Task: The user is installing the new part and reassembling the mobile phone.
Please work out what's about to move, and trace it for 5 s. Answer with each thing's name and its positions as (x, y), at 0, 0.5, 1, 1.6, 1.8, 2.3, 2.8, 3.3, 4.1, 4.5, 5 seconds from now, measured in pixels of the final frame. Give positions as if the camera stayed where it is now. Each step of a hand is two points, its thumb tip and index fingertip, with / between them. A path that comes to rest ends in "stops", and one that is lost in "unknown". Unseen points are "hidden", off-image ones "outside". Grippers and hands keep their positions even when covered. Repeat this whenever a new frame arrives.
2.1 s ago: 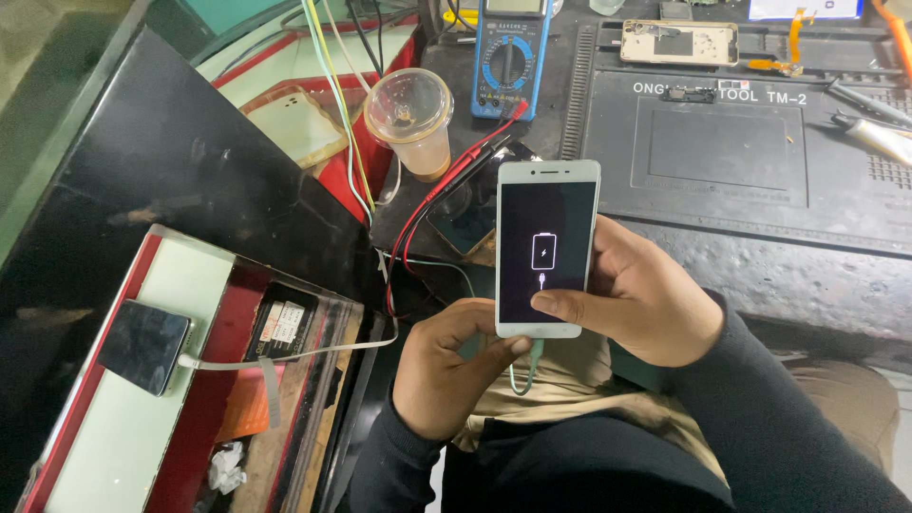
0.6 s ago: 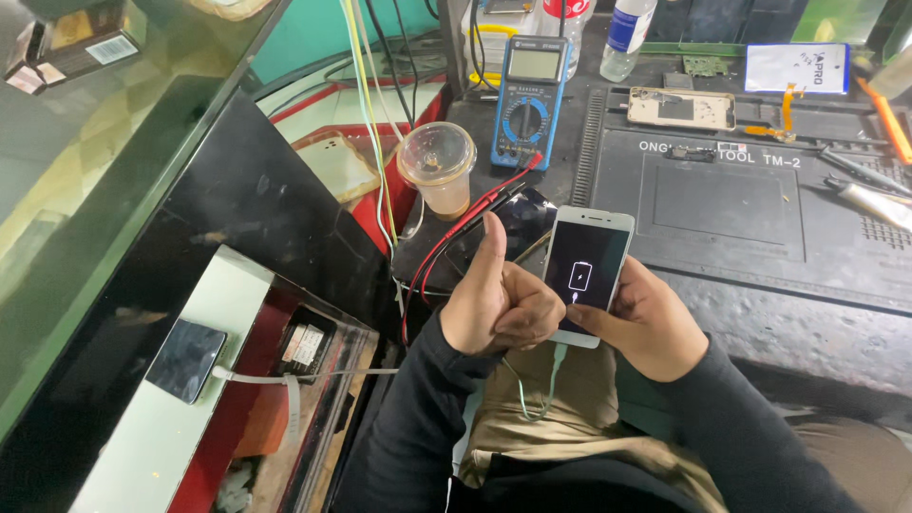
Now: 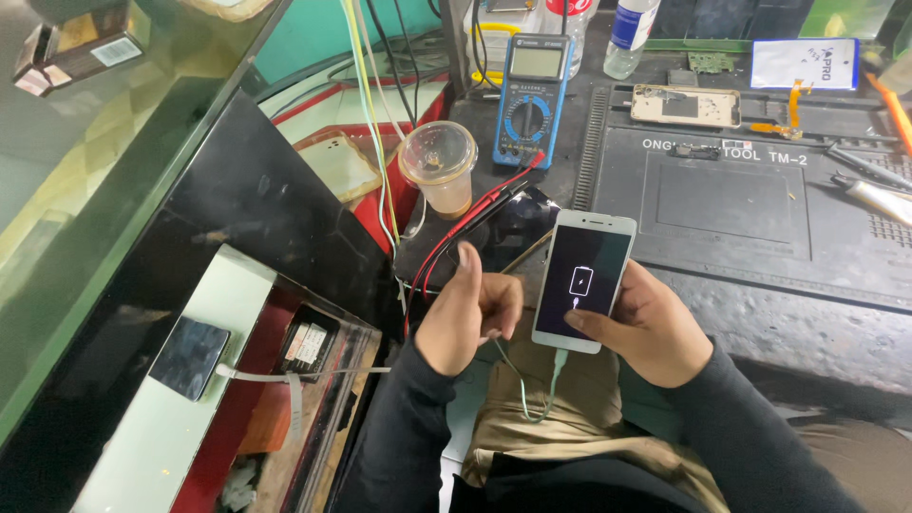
white smartphone with open back: (583, 281) (576, 281) (584, 278) (604, 270) (619, 263) (645, 261) (641, 264) (640, 267) (642, 272) (639, 275) (633, 277)
pale green charging cable: (533, 410) (535, 403) (539, 391) (536, 377) (544, 354) (560, 320) (562, 323) (563, 326) (565, 332) (564, 336) (560, 340)
left hand: (463, 252)/(510, 338) (532, 356)/(535, 321) (537, 352)/(540, 319) (540, 344)/(544, 311) (546, 334)/(540, 291) (574, 330)/(564, 311) (573, 330)/(564, 321) (572, 335)/(565, 324) (571, 339)/(565, 330) (567, 344)/(567, 331) (559, 345)/(561, 331)
right hand: (577, 331)/(575, 291) (566, 325)/(566, 279) (578, 317)/(576, 282) (586, 315)/(593, 268) (600, 302)/(615, 253) (622, 290)/(641, 259) (619, 294)/(634, 265) (617, 300)/(632, 271) (620, 303)/(636, 269) (613, 303)/(638, 276) (607, 304)/(630, 278)

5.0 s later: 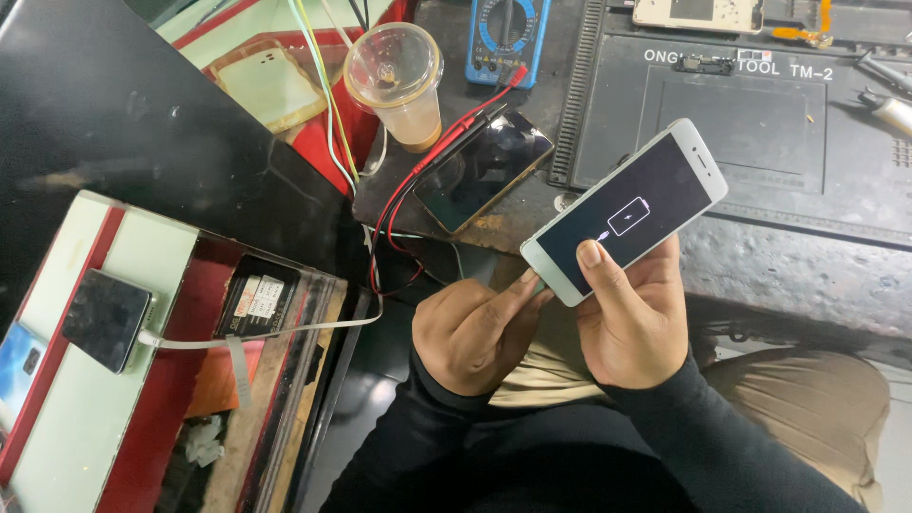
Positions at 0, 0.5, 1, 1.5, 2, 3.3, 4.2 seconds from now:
white smartphone with open back: (624, 212) (621, 213) (689, 155) (760, 111) (797, 92) (806, 117) (763, 135)
pale green charging cable: (536, 288) (531, 290) (412, 277) hidden hidden hidden hidden
left hand: (535, 294)/(537, 279) (534, 299)/(529, 283) (480, 305)/(472, 300) (463, 331)/(463, 333) (836, 59)/(808, 39) (748, 189)/(808, 27) (701, 189)/(692, 118)
right hand: (593, 245)/(621, 214) (589, 249)/(618, 214) (658, 204)/(682, 167) (833, 148)/(783, 114) (801, 162)/(766, 123) (830, 157)/(825, 95) (804, 187)/(811, 101)

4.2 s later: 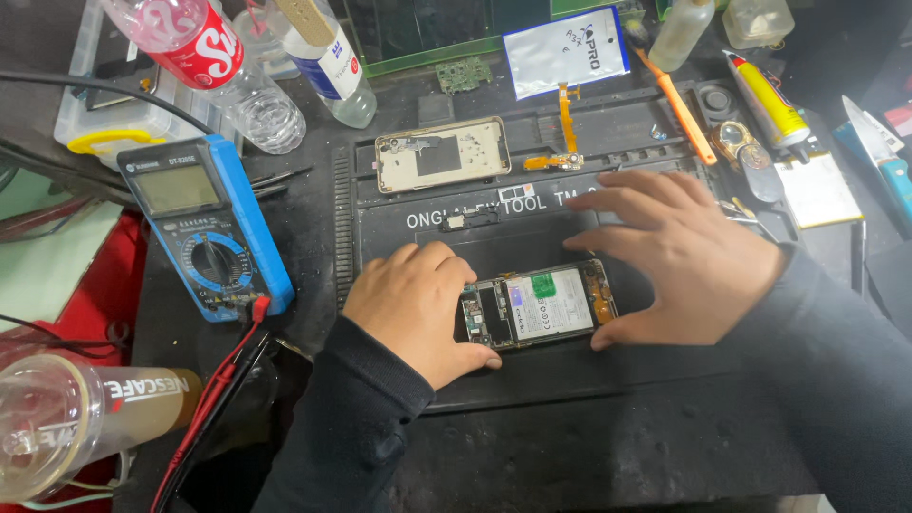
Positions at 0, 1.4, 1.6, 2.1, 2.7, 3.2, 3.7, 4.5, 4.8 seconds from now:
yellow glue tube: (767, 100) (767, 100) (767, 100) (810, 33) (632, 223) (718, 145) (677, 170) (694, 188) (694, 188)
gray straight tweezers: (665, 190) (665, 190) (665, 190) (665, 190) (665, 190) (665, 190) (665, 190) (676, 190) (641, 192)
left hand: (502, 372)/(469, 288) (515, 311)/(482, 276) (518, 313)/(482, 282) (527, 260)/(488, 231) (555, 280)/(540, 262) (471, 233)/(472, 239) (459, 247)/(460, 251) (507, 323)/(492, 282) (466, 256)/(442, 246)
right hand: (598, 350)/(571, 253) (817, 159)/(803, 160) (894, 131)/(868, 132) (780, 104)/(826, 74) (669, 202)/(604, 227) (674, 186)/(712, 145) (662, 209)/(677, 158) (651, 216)/(659, 201) (608, 206)/(616, 189)

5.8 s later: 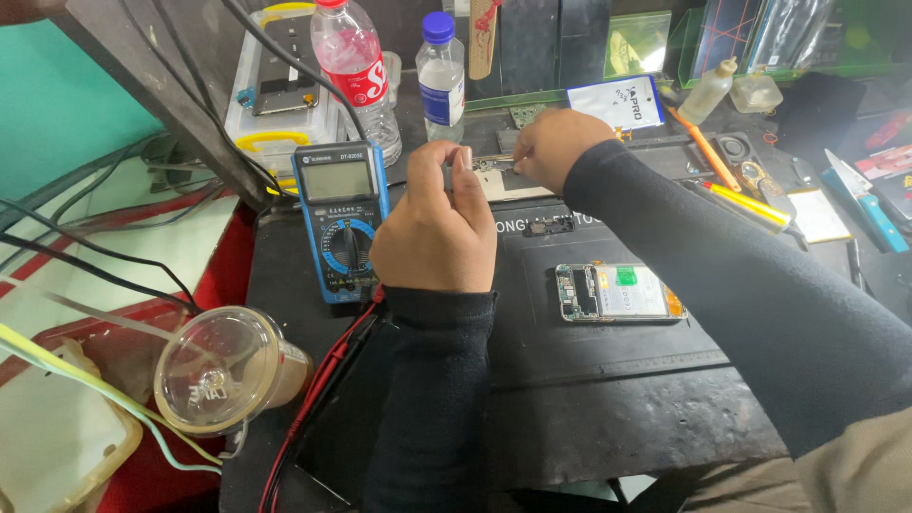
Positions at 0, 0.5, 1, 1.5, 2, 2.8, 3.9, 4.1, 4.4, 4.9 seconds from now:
white smartphone with open back: (618, 292) (618, 292) (618, 292) (618, 292) (618, 292) (618, 292) (630, 290) (642, 297) (649, 305) (629, 296)
gray straight tweezers: (506, 158) (527, 145) (669, 179) (674, 190) (638, 215) (716, 197) stops
black loudspeaker module: (549, 227) (549, 227) (549, 227) (549, 227) (548, 228) (537, 233) (540, 243) stops
small metal bracket: (489, 165) (556, 176) (641, 189) (648, 208) (607, 226) stops
right hand: (525, 164)/(523, 161) (545, 150)/(542, 151) (689, 178)/(690, 174) (688, 191)/(682, 186) (640, 228)/(641, 215) (681, 319)/(680, 257) (681, 313)/(670, 244) (692, 308)/(677, 235) (695, 295)/(671, 240) (670, 314)/(655, 251)

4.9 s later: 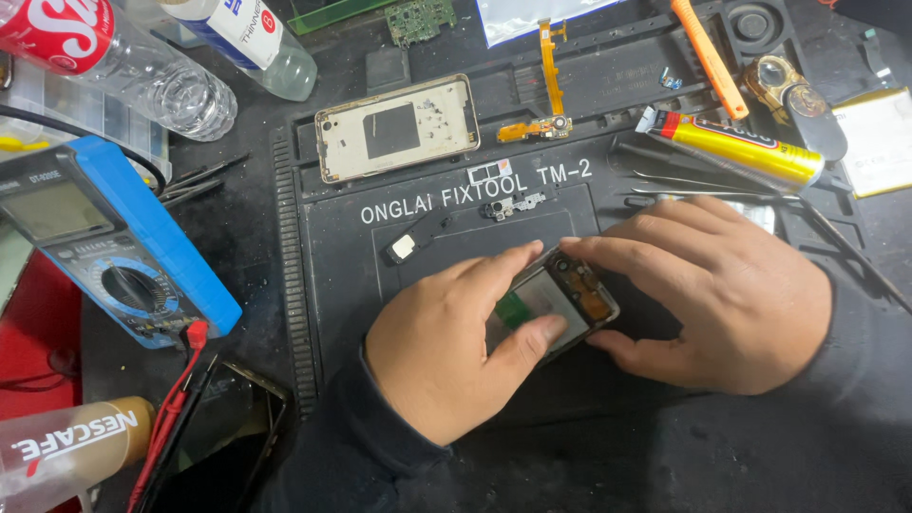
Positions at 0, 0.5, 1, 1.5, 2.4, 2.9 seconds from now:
white smartphone with open back: (539, 313) (513, 295) (512, 308) (493, 318) (486, 316) (484, 318)
thin curved tweezers: (698, 188) (698, 188) (693, 175) (604, 282) (566, 282) (558, 283)
left hand: (554, 331)/(543, 256) (548, 350)/(532, 252) (549, 375)/(530, 262) (517, 373)/(500, 277) (506, 301)/(509, 279) (518, 291)/(518, 292)
right hand: (593, 343)/(571, 251) (763, 173)/(789, 167) (718, 168)/(717, 177) (615, 308)/(605, 278) (602, 304)/(584, 289) (597, 300)/(587, 293)

